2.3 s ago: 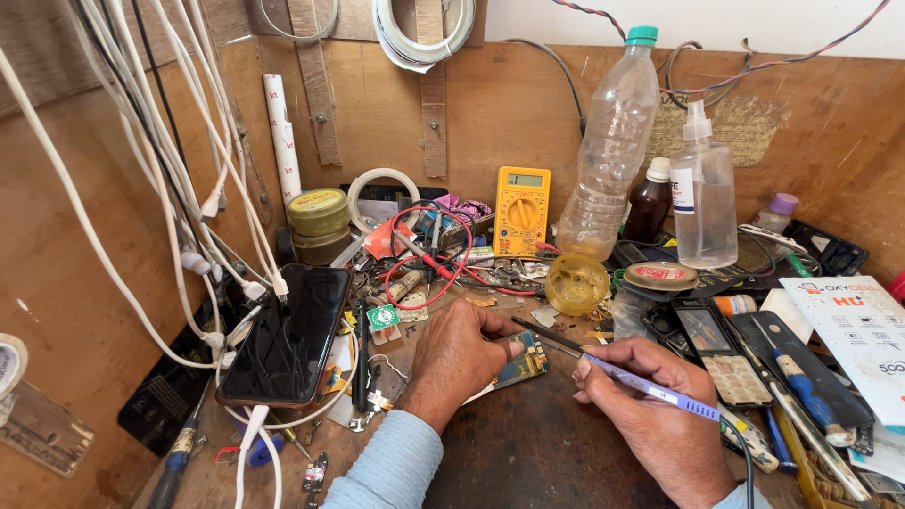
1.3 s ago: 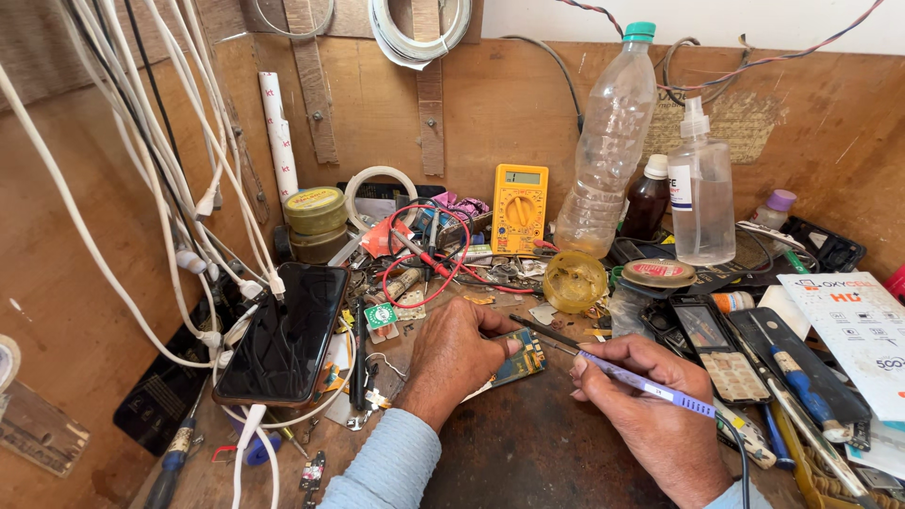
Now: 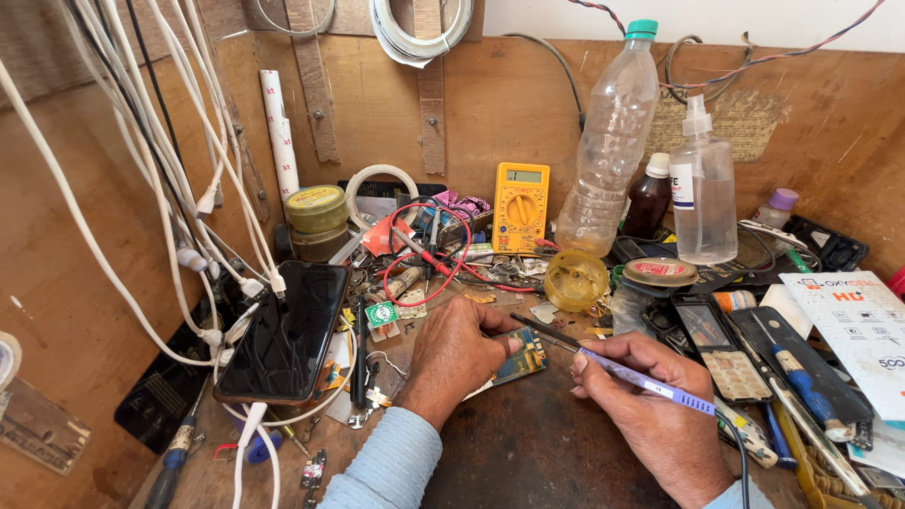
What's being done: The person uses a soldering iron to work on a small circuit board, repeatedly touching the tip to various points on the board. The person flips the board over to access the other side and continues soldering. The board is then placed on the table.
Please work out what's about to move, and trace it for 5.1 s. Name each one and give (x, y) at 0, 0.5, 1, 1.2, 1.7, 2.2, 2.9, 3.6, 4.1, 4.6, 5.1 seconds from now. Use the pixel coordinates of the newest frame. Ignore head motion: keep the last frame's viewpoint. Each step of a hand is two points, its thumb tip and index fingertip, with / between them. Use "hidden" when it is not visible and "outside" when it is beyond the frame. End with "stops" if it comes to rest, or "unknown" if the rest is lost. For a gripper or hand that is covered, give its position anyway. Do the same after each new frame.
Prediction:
purple soldering iron: (628, 373) (629, 375) (627, 374) (630, 375) (628, 375) (627, 374) (628, 375) (721, 383) outside outside outside
small blue phone circuit board with screen: (512, 363) (511, 365) (511, 363) (512, 364) (511, 363) (511, 364) (511, 365) (495, 366) (478, 359) stops
left hand: (519, 345)/(512, 326) (518, 344)/(511, 327) (520, 343)/(514, 325) (518, 343)/(513, 325) (519, 344)/(514, 326) (518, 344)/(514, 325) (519, 344)/(511, 327) (500, 343)/(495, 326) (485, 343)/(470, 329) (485, 341)/(471, 327) (493, 341)/(480, 327)
right hand: (584, 364)/(581, 352) (584, 365)/(581, 353) (583, 366)/(581, 352) (585, 365)/(582, 353) (582, 365)/(581, 352) (583, 368)/(581, 352) (582, 366)/(581, 353) (671, 364)/(676, 351) outside outside outside

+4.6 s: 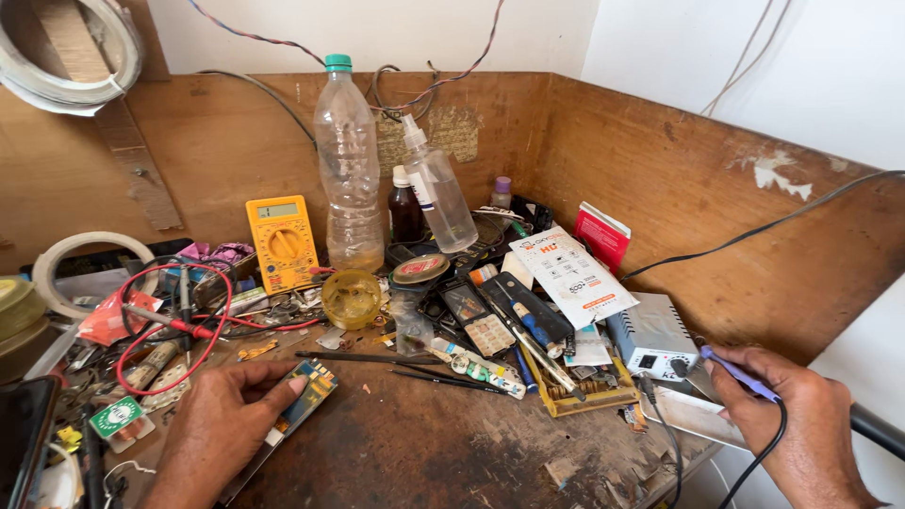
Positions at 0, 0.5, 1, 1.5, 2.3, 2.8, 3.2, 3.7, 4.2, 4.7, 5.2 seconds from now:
small blue phone circuit board with screen: (297, 402) (302, 404) (304, 390) (316, 373) (321, 374) (317, 377) (322, 383) (331, 381) (345, 367) (334, 342) (346, 374)
left hand: (299, 384)/(282, 374) (307, 380)/(291, 372) (302, 364)/(289, 358) (305, 340)/(301, 340) (305, 351)/(306, 344) (300, 354)/(299, 347) (302, 350)/(309, 344) (303, 336)/(314, 344) (324, 338)/(326, 327) (326, 328)/(338, 306) (297, 336)/(332, 332)
right hand: (712, 373)/(718, 349) (748, 392)/(757, 356) (694, 350)/(699, 325) (351, 366)/(355, 357) (343, 439)/(334, 382) (347, 456)/(332, 397) (344, 387)/(346, 371) (336, 367)/(346, 316) (352, 346)/(355, 346) (334, 358)/(336, 327) (344, 354)/(341, 331)

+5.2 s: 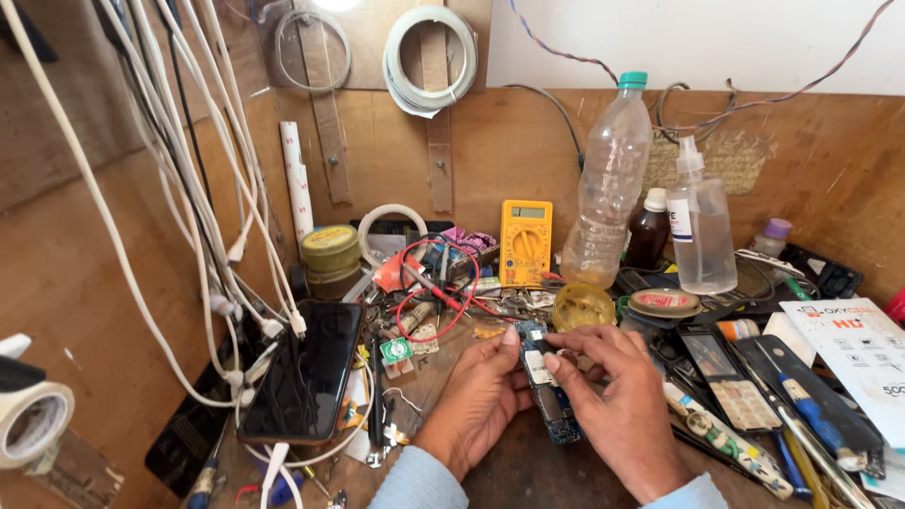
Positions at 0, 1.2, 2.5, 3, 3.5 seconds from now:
small blue phone circuit board with screen: (546, 382) (550, 401) (536, 371) (540, 366) (541, 365)
left hand: (509, 330)/(539, 337) (539, 359)/(543, 344) (503, 331)/(525, 325) (509, 325)/(531, 338) (527, 339)/(531, 341)
right hand: (551, 363)/(552, 340) (553, 379)/(553, 352) (522, 393)/(550, 354) (530, 393)/(551, 344) (530, 391)/(548, 335)

